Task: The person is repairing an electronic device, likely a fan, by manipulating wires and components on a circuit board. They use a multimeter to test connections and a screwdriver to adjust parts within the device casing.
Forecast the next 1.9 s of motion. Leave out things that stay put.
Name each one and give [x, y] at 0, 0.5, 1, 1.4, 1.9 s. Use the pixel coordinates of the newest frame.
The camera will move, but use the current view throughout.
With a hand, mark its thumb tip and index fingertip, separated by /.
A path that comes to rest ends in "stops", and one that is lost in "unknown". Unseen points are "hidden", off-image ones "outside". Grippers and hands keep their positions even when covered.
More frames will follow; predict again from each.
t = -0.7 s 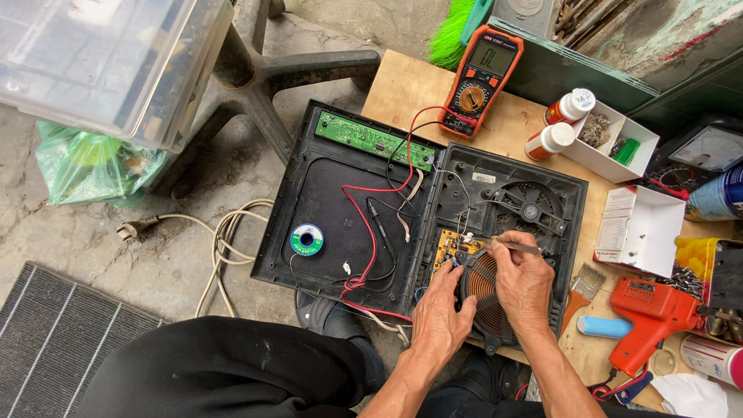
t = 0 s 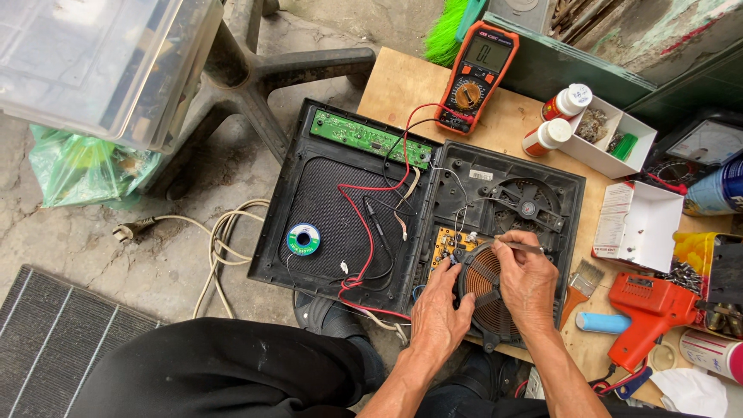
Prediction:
metal tweezers: [514, 244] [510, 239] [501, 247] [503, 247] [495, 238]
right hand: [498, 244]/[501, 243] [496, 239]/[496, 239] [487, 248]/[488, 249] [486, 248]/[489, 250] [478, 238]/[480, 239]

